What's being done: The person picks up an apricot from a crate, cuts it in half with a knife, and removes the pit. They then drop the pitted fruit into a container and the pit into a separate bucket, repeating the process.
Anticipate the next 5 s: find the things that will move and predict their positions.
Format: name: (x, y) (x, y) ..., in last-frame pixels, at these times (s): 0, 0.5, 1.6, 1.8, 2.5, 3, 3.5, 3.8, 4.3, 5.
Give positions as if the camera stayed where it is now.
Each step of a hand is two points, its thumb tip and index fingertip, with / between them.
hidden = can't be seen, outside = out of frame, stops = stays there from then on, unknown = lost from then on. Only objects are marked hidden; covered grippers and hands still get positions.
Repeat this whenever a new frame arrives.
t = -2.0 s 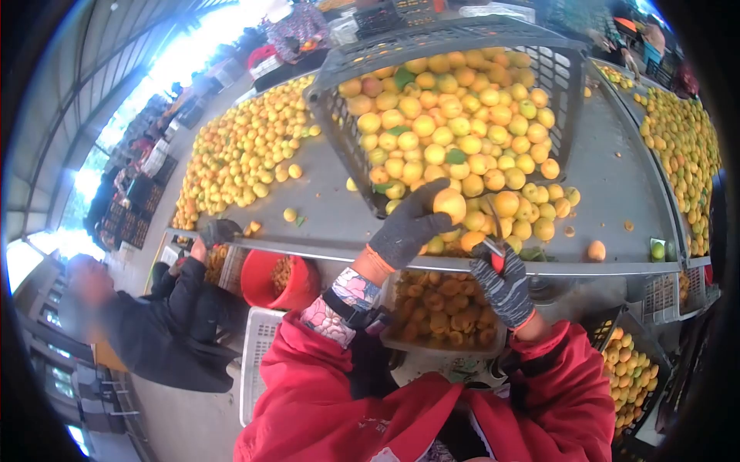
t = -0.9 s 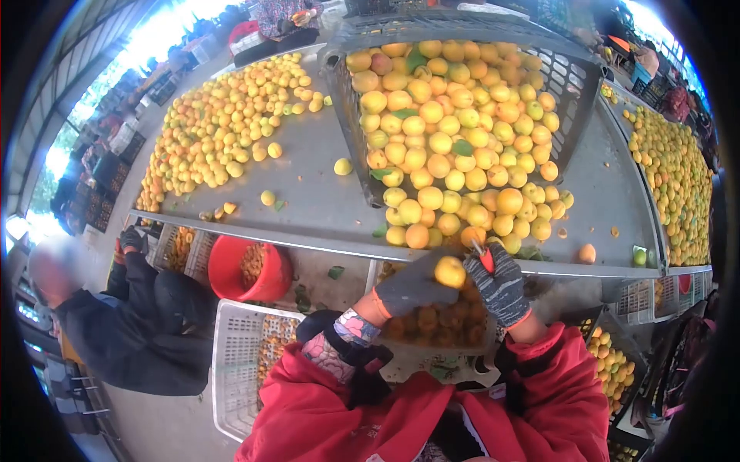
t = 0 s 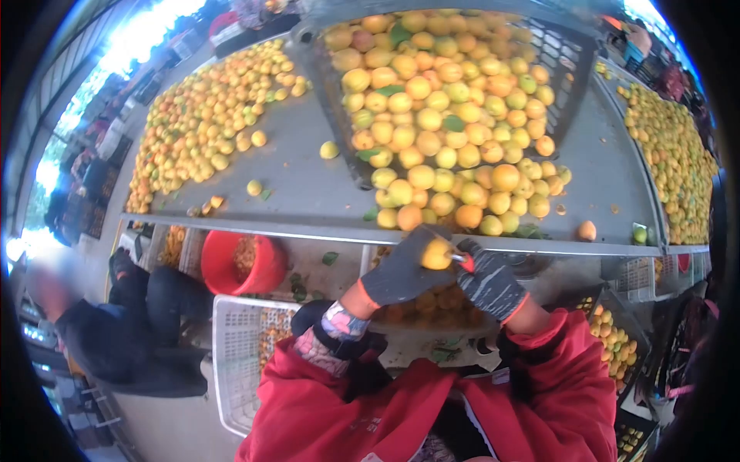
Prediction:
red-handled curved knife: (458, 256) (456, 253) (465, 246) (474, 234) (463, 255) (456, 260) stops
yellow-orange apricot: (436, 254) (437, 256) (434, 237) (439, 240) (418, 224) (423, 225) (428, 229) (429, 226) (429, 228) (439, 232)
left hand: (447, 277)/(448, 235) (449, 285)/(452, 242) (442, 254)/(440, 226) (433, 246)/(440, 220) (428, 244)/(422, 203) (418, 230)/(430, 213) (422, 226)/(440, 220) (427, 243)/(429, 221) (428, 228)/(443, 229) (425, 228)/(439, 230)
right hand: (459, 271)/(459, 246) (446, 285)/(445, 275) (450, 265)/(454, 252) (460, 252)/(463, 245) (457, 271)/(468, 252) (445, 273)/(453, 260) (443, 274)/(450, 258) (444, 269)/(452, 255) (438, 272)/(442, 256) (439, 267)/(444, 257)

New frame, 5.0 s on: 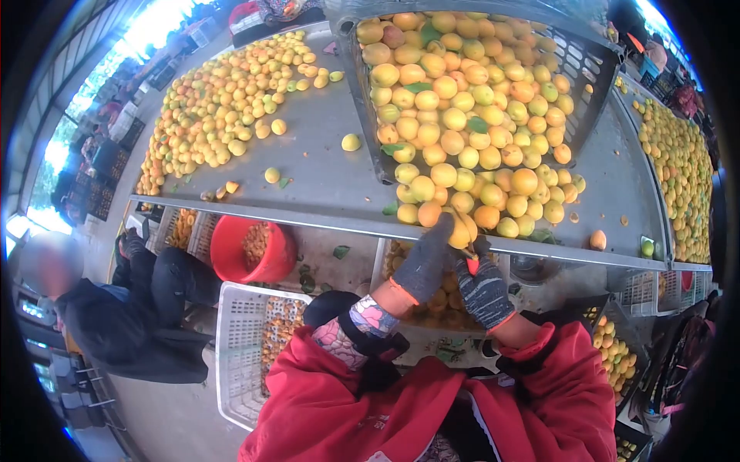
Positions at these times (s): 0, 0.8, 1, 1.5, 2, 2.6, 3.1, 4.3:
red-handled curved knife: (471, 258) (485, 252) (473, 251) (471, 248) (510, 206) (557, 221) (539, 223) (519, 235)
yellow-orange apricot: (460, 230) (463, 256) (460, 258) (461, 249) (441, 235) (466, 257) (464, 271) (461, 264)
left hand: (448, 224)/(459, 228) (456, 248)/(468, 230) (448, 257)/(458, 230) (455, 252)/(460, 224) (459, 252)/(450, 217) (470, 277)/(464, 233) (463, 287)/(465, 234) (466, 270)/(465, 251)
right hand: (458, 264)/(463, 255) (456, 279)/(469, 237) (451, 279)/(464, 238) (450, 268)/(462, 241) (498, 240)/(478, 229) (523, 220)/(511, 221) (474, 245)/(483, 217) (490, 254)/(492, 238)

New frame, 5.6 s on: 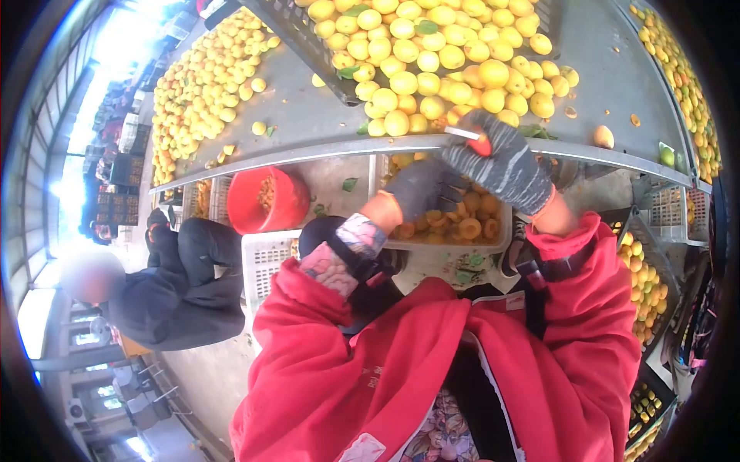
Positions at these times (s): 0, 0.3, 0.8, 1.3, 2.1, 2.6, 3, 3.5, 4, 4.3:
red-handled curved knife: (465, 134) (426, 179) (463, 154) (494, 115) (618, 47) (579, 73) (580, 68) (460, 111) (442, 148) (428, 150)
yellow apricot: hidden hidden hidden hidden (569, 76) (569, 76) (568, 75) (429, 125) (403, 147) (403, 152)
left hand: (445, 161)/(457, 175) (378, 152)/(420, 171) (253, 263)/(248, 254) (260, 279)/(272, 280) (390, 139)/(393, 127) (431, 141)/(434, 133) (427, 149)/(432, 135) (432, 140)/(440, 114) (412, 168)/(416, 139) (415, 172)/(415, 137)
right hand: (451, 153)/(456, 126) (423, 195)/(424, 166) (446, 169)/(448, 149) (484, 130)/(493, 118) (594, 49)/(596, 56) (557, 80)/(575, 92) (561, 79)/(569, 89) (454, 137)/(465, 109) (444, 175)/(446, 149) (432, 170)/(432, 142)

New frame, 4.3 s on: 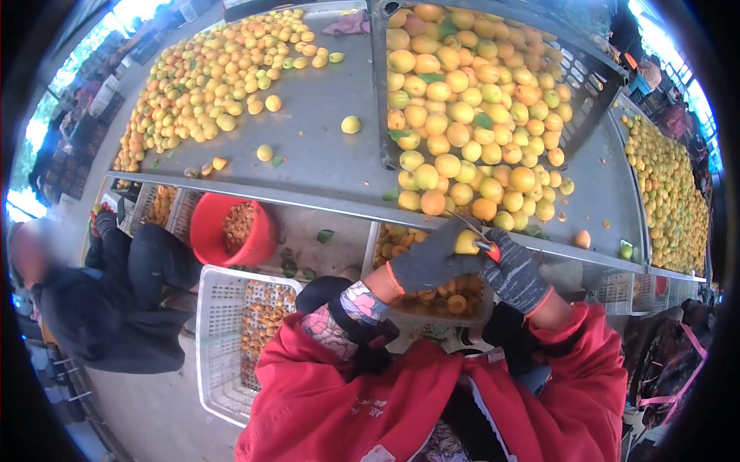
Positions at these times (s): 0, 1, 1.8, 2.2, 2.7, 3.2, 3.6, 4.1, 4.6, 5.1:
red-handled curved knife: (483, 244) (516, 210) (497, 243) (490, 235) (488, 232) (480, 236) (482, 236) (468, 241) (490, 239) (487, 238)
yellow apricot: (467, 243) (453, 206) (455, 213) (458, 210) (461, 209) (454, 202) (454, 206) (462, 217) (473, 245) (473, 238)
left hand: (480, 264)/(480, 232) (455, 216)/(462, 189) (460, 231)/(464, 193) (453, 211)/(469, 196) (462, 214)/(469, 195) (440, 198)/(462, 196) (457, 205)/(462, 197) (446, 203)/(477, 220) (472, 241)/(483, 234) (466, 235)/(474, 210)
right hand: (484, 262)/(488, 238) (502, 230)/(509, 224) (500, 255)/(507, 241) (483, 249)/(490, 237) (488, 244)/(500, 237) (470, 249)/(478, 242) (476, 253)/(484, 247) (457, 254)/(465, 241) (467, 260)/(477, 237) (461, 251)/(471, 232)

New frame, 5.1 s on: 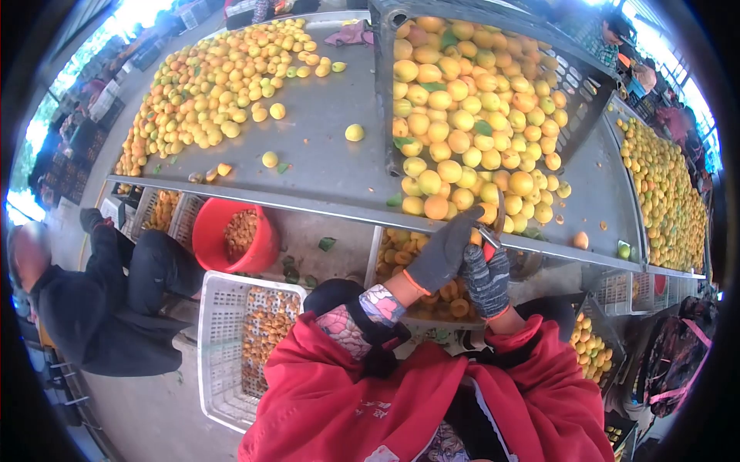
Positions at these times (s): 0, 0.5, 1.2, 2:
red-handled curved knife: (490, 238) (518, 225) (524, 235) (559, 222)
yellow apricot: (476, 238) (489, 241) (496, 252) (477, 248)
left hand: (470, 235)/(477, 211) (451, 212)/(463, 216) (467, 256)/(461, 247) (469, 229)/(479, 242)
right hand: (465, 250)/(475, 232) (482, 261)/(495, 235) (503, 261)/(493, 253) (540, 210)/(523, 227)

